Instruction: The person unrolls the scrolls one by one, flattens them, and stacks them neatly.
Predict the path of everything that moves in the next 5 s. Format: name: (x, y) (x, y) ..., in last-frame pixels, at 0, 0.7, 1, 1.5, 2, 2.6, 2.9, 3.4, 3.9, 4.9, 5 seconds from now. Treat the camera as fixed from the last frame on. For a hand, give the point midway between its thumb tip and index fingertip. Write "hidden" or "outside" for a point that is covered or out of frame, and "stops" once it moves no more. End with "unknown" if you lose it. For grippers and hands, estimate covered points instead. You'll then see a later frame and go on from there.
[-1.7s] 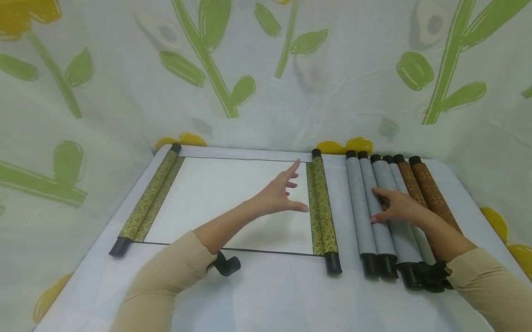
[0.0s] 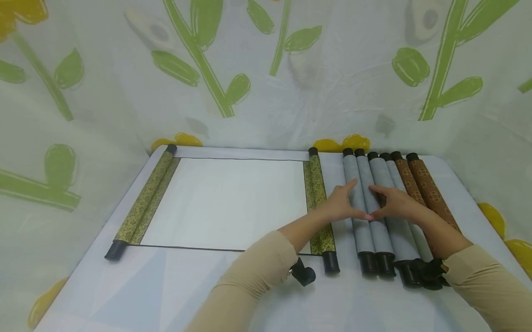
light gray scroll with black end caps: (365, 207) (362, 206) (361, 206) (361, 210) (362, 205) (352, 206) (338, 210) (318, 210) (307, 208) (302, 211) (302, 211)
left hand: (363, 197) (367, 210) (367, 210) (372, 214) (370, 210) (364, 207) (351, 212) (331, 212) (312, 204) (298, 203) (299, 203)
right hand: (368, 203) (363, 199) (363, 198) (361, 201) (361, 196) (350, 195) (331, 197) (311, 195) (304, 192) (306, 196) (304, 197)

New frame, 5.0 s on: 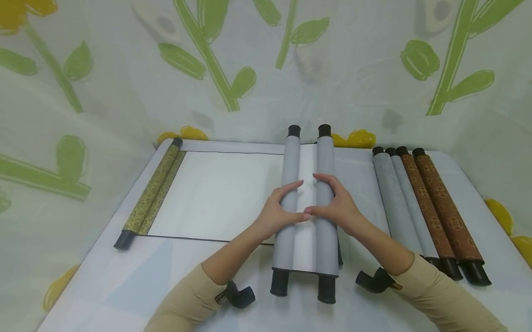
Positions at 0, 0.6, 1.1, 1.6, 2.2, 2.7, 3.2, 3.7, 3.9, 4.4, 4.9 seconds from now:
left hand: (305, 198) (295, 199) (296, 197) (286, 195) (285, 196) (272, 191) (277, 192) (266, 190) (263, 189) (261, 189) (257, 190)
right hand: (309, 192) (320, 191) (319, 190) (329, 189) (332, 191) (337, 187) (336, 187) (343, 186) (344, 185) (347, 186) (351, 186)

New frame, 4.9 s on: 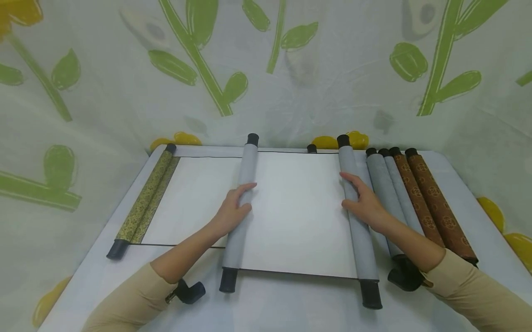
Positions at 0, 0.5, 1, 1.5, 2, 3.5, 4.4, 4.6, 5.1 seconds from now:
left hand: (251, 194) (249, 194) (243, 194) (245, 197) (236, 194) (233, 195) (228, 193) (224, 192) (224, 188)
right hand: (344, 188) (341, 186) (350, 186) (347, 187) (356, 183) (357, 184) (365, 180) unknown

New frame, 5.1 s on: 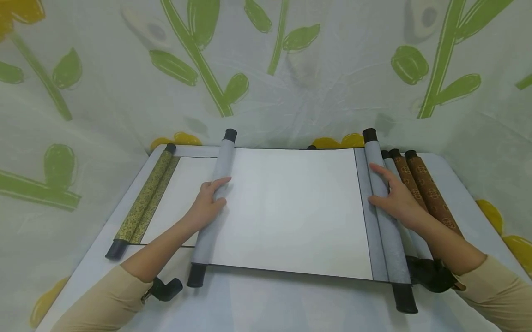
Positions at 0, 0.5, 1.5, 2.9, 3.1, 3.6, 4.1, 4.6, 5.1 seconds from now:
left hand: (224, 189) (226, 191) (222, 192) (211, 188) (208, 187) (209, 189) (207, 188) (206, 188) (197, 187)

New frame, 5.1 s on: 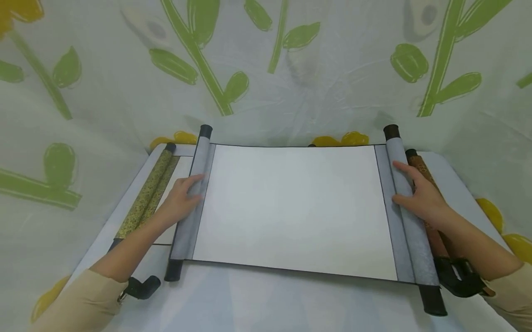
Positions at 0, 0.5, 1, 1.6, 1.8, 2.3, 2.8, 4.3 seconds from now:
light gray scroll with black end caps: (295, 207) (289, 206) (285, 200) (266, 179) (262, 179) (256, 183) (252, 192) (251, 199)
left hand: (197, 186) (189, 187) (185, 182) (171, 163) (169, 160) (170, 164) (168, 175) (168, 179)
right hand: (394, 178) (388, 176) (382, 171) (361, 157) (353, 157) (342, 160) (334, 167) (344, 173)

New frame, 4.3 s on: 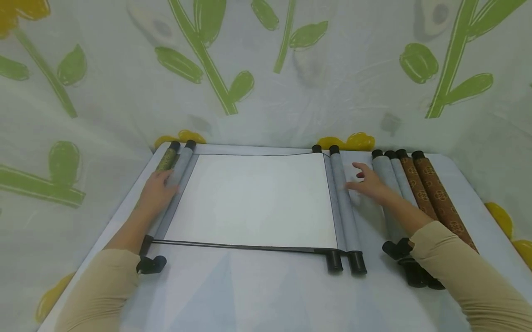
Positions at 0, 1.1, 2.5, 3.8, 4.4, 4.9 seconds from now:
left hand: (172, 178) (195, 176) (259, 177) (336, 189) (364, 197) (381, 203)
right hand: (349, 174) (391, 180) (400, 194) (396, 196) stops

